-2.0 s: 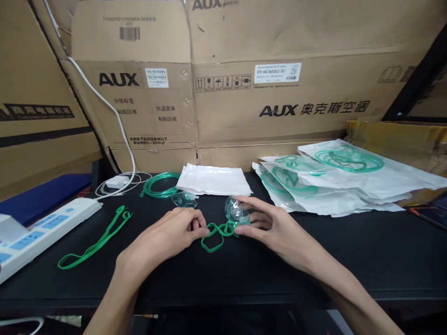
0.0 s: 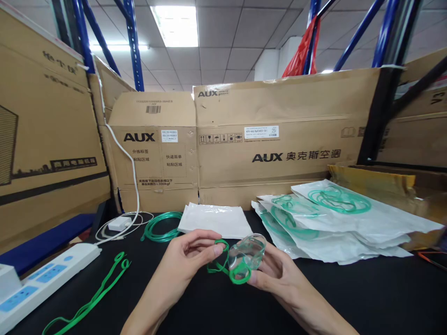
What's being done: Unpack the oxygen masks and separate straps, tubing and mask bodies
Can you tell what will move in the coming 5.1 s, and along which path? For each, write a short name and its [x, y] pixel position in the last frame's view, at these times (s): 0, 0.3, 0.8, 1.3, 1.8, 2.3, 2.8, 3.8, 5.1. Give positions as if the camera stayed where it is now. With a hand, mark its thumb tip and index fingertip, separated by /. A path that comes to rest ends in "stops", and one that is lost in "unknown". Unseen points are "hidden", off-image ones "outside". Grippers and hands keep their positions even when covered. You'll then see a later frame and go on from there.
clear oxygen mask: [248, 254] [249, 255] [245, 258] [245, 254] [241, 259] [239, 263] [243, 273] [245, 267] [243, 281]
green elastic strap: [229, 264] [236, 266] [232, 272] [229, 267] [225, 271] [223, 274] [225, 274] [231, 265] [225, 270]
left hand: [225, 245]/[221, 237] [228, 254]/[229, 242] [227, 250]/[227, 246] [222, 246]/[227, 241] [223, 248]/[228, 238] [223, 249]/[229, 240] [227, 255]/[241, 245] [224, 254]/[235, 250] [238, 268]/[241, 262]
right hand: [246, 274]/[236, 240] [248, 278]/[237, 240] [243, 293]/[235, 248] [240, 277]/[234, 246] [232, 279]/[232, 251] [235, 276]/[229, 245] [245, 254]/[232, 248] [245, 250]/[247, 259] [245, 261]/[240, 263]

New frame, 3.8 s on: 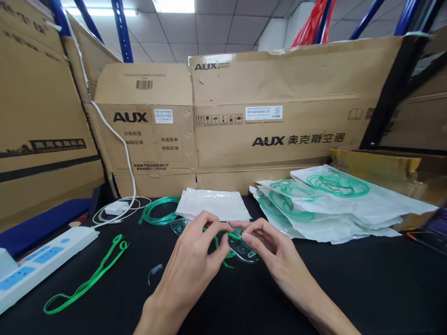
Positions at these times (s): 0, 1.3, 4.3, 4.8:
clear oxygen mask: [243, 248] [241, 260] [218, 256] [216, 246]
green elastic strap: [229, 246] [223, 250] [212, 243] [211, 241]
left hand: [222, 235]/[234, 231] [237, 248]/[239, 243] [220, 241]/[220, 245] [222, 238]/[221, 243]
right hand: [244, 231]/[245, 240] [244, 241]/[238, 244] unknown

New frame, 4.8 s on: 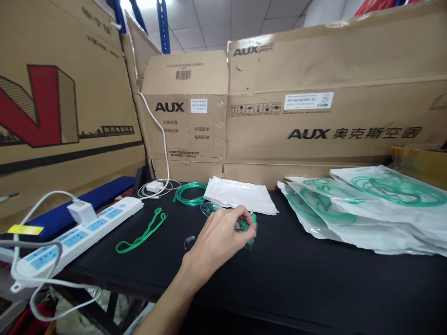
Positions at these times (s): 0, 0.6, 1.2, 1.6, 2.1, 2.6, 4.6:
clear oxygen mask: [248, 231] [283, 232] [284, 226] [284, 227] [285, 229] [285, 229] hidden
green elastic strap: [243, 225] [256, 228] [269, 223] [261, 227] [262, 228] [263, 229] hidden
coiled green tubing: [192, 193] [192, 193] [199, 191] [196, 193] [194, 189] [194, 143] [278, 300]
left hand: [254, 225]/[253, 229] [281, 227]/[277, 227] [201, 201]/[200, 197] [199, 197]/[193, 197] [198, 180]/[192, 184] [197, 127]/[188, 130] outside/[263, 304]

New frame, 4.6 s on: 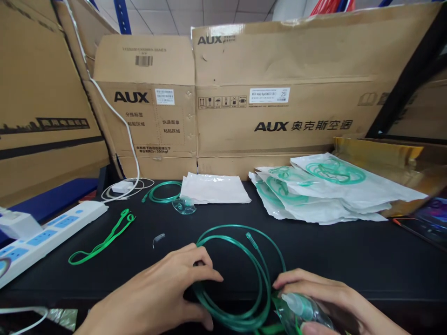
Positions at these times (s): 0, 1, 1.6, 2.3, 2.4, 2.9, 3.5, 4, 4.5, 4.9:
clear oxygen mask: hidden [271, 272] [268, 278] [266, 278] [265, 265] [267, 261] [266, 259] [262, 260] [266, 236] [269, 215]
green elastic strap: hidden [254, 288] [255, 303] [263, 303] [259, 293] [262, 281] [260, 275] [259, 280] [259, 267] [260, 256]
coiled green tubing: [236, 277] [227, 251] [230, 258] [224, 272] [223, 259] [225, 256] [225, 256] [225, 258] [219, 259] [221, 257]
left hand: [208, 321]/[225, 284] [237, 284]/[242, 285] [241, 224]/[236, 225] [204, 237]/[207, 236] [206, 241]/[210, 248] [199, 264]/[211, 263] [201, 263]/[209, 277] [195, 249]/[205, 256] [202, 260]/[206, 266] [222, 238]/[227, 237]

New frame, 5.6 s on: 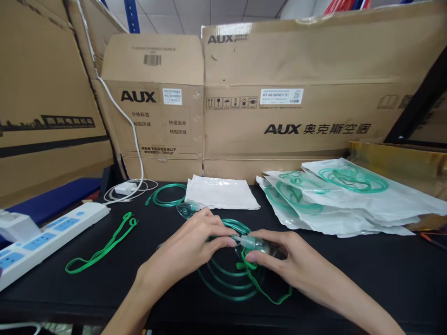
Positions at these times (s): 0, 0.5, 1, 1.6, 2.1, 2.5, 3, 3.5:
clear oxygen mask: [256, 249] [257, 248] [257, 248] [252, 243] [255, 241] [256, 244] [255, 242] [258, 238]
green elastic strap: [261, 282] [265, 279] [263, 276] [255, 270] [258, 270] [261, 276] [255, 272] [259, 265]
coiled green tubing: [229, 262] [227, 260] [230, 260] [230, 264] [230, 267] [229, 269] [229, 272] [228, 273]
left hand: [235, 241]/[241, 238] [235, 234]/[238, 235] [230, 230]/[238, 241] [228, 224]/[233, 239] [231, 227]/[239, 231] [230, 227]/[240, 232] [229, 226]/[239, 230] [233, 224]/[243, 224]
right hand: [244, 251]/[240, 244] [248, 246]/[246, 251] [249, 246]/[248, 254] [242, 242]/[241, 247] [248, 238]/[245, 247] [248, 239]/[264, 260] [245, 240]/[243, 241] [249, 235]/[248, 234]

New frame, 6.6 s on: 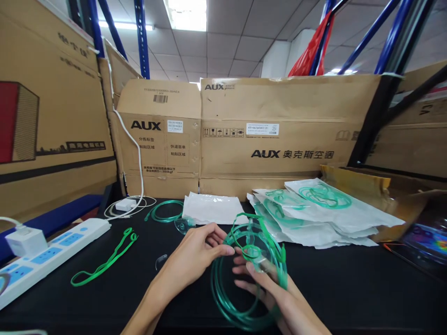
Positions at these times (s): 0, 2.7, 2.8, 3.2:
clear oxygen mask: [257, 260] hidden hidden [266, 274]
green elastic strap: [269, 240] hidden hidden [257, 258]
coiled green tubing: [247, 276] hidden hidden [266, 295]
empty white packaging pouch: [214, 208] [238, 244] stops
left hand: [233, 248]/[229, 244] [234, 251]/[244, 250] [238, 252]/[247, 255] [244, 250]/[248, 256]

